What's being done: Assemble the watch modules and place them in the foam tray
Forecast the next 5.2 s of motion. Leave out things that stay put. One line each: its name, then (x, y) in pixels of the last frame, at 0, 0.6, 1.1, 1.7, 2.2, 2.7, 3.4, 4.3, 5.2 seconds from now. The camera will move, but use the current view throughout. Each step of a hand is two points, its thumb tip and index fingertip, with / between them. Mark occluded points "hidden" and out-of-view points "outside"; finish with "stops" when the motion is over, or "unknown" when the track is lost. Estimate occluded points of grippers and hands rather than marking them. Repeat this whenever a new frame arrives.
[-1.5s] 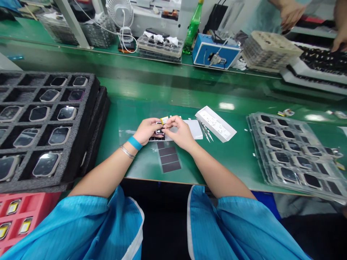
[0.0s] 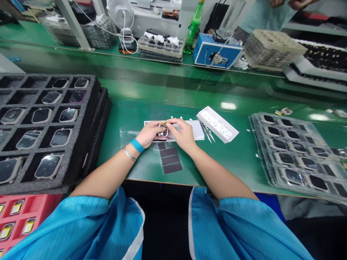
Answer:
purple watch module with yellow battery: (163, 131) (164, 125) (164, 125) (163, 123) (159, 117) (160, 121) (159, 121) (157, 119) (11, 107)
left hand: (168, 130)/(169, 125) (165, 125)/(166, 118) (170, 126)/(169, 119) (165, 123)/(165, 114) (164, 122)/(160, 110) (163, 128)/(162, 115) (163, 128)/(162, 115) (163, 126)/(160, 113) (39, 99)/(14, 97)
right hand: (167, 124)/(165, 124) (166, 127)/(164, 120) (163, 130)/(163, 118) (166, 125)/(168, 114) (173, 120)/(173, 115) (172, 121)/(172, 116) (173, 121)/(172, 117) (172, 122)/(172, 118) (205, 110)/(206, 103)

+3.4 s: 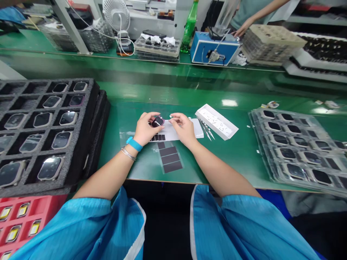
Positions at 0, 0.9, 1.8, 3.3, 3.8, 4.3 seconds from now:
purple watch module with yellow battery: (158, 121) (156, 119) (16, 112) hidden (28, 101) (28, 101)
white sheet of small black adhesive pads: (173, 131) (173, 131) (173, 131) (153, 104) (154, 104) (152, 100)
flat white rectangular box: (217, 121) (217, 121) (213, 125) (234, 123) stops
left hand: (162, 128)/(160, 115) (161, 126)/(158, 112) (40, 104)/(16, 103) (152, 107)/(154, 110) (153, 109)/(156, 111) (149, 109)/(153, 108)
right hand: (171, 120)/(170, 116) (170, 121)/(170, 117) (203, 108)/(204, 101) (202, 140)/(203, 131) (173, 102)/(183, 93) (163, 115)/(168, 100)

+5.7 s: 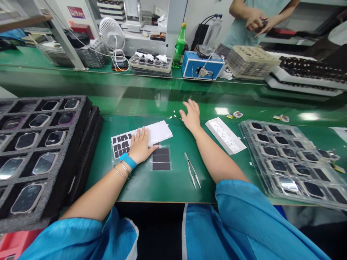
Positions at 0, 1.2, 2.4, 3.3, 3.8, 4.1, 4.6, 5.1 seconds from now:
silver watch module with yellow battery: (237, 114) (237, 114) (237, 114) (237, 114) (215, 115) (211, 115) (155, 135) (166, 143)
white sheet of small black adhesive pads: (142, 139) (141, 140) (158, 143) (160, 138) stops
clear film with dark adhesive strips: (161, 159) (161, 159) (161, 159) (166, 165) stops
metal tweezers: (192, 171) (192, 171) (208, 156) (214, 158) stops
left hand: (156, 144)/(148, 129) (160, 147)/(150, 131) (167, 150)/(165, 139) (161, 144)/(160, 133) (165, 147)/(162, 138) (167, 148)/(164, 136) (162, 142)/(158, 121) (166, 143)/(167, 134)
right hand: (180, 111)/(182, 104) (177, 112)/(182, 103) (208, 158)/(204, 153) (164, 189)/(163, 169) (209, 110)/(218, 114) (203, 106)/(213, 106) (158, 135)/(163, 125) (168, 135)/(165, 134)

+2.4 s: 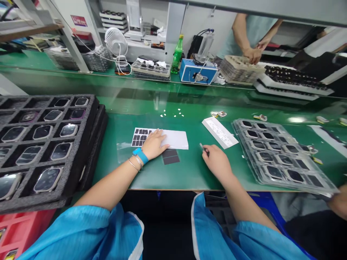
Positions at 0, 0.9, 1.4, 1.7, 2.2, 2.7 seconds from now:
silver watch module with yellow battery: (222, 114) (222, 114) (209, 114) (205, 114) (152, 122) (179, 123)
left hand: (168, 145)/(166, 136) (162, 139)/(161, 130) (166, 142)/(164, 134) (168, 143)/(165, 133) (165, 135)/(161, 118) (168, 135)/(169, 128)
right hand: (205, 151)/(202, 148) (167, 178)/(166, 161) (206, 110)/(213, 113) (200, 107)/(209, 107) (161, 129)/(165, 120) (170, 128)/(168, 128)

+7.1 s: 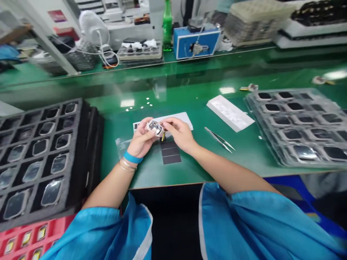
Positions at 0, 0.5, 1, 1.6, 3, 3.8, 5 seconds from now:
silver watch module with yellow battery: (155, 128) (157, 130) (156, 129) (157, 133) (145, 131) (151, 135) (154, 136)
left hand: (158, 131)/(152, 119) (160, 134)/(153, 122) (158, 132)/(152, 123) (159, 133)/(157, 125) (145, 126)/(143, 125) (154, 129)/(154, 127) (156, 131)/(155, 129)
right hand: (163, 122)/(161, 124) (162, 126)/(161, 126) (162, 127)/(159, 126) (164, 125)/(163, 119) (156, 135)/(154, 136) (155, 134)/(160, 133) (155, 131)/(158, 123)

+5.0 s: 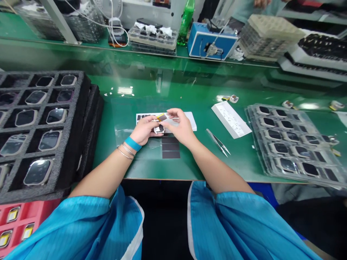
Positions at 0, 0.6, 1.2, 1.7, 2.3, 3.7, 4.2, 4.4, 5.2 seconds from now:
silver watch module with yellow battery: (159, 129) (161, 127) (162, 122) (159, 119) outside hidden hidden hidden hidden
silver watch module with yellow battery: (234, 99) (234, 99) (234, 99) (234, 99) (234, 99) (221, 94) (222, 83) (227, 179) (241, 223)
left hand: (162, 124)/(161, 121) (160, 124)/(164, 119) (167, 124)/(168, 117) (165, 121)/(164, 114) outside (109, 184)/(114, 187) (136, 168)/(139, 163) (163, 172)/(156, 139) (205, 209)/(197, 183)
right hand: (161, 123)/(165, 116) (162, 123)/(159, 125) (162, 129)/(161, 113) (159, 128)/(160, 113) (164, 121)/(165, 114) (217, 88)/(222, 89) (213, 81)/(218, 79) (184, 123)/(183, 116) (213, 203)/(208, 203)

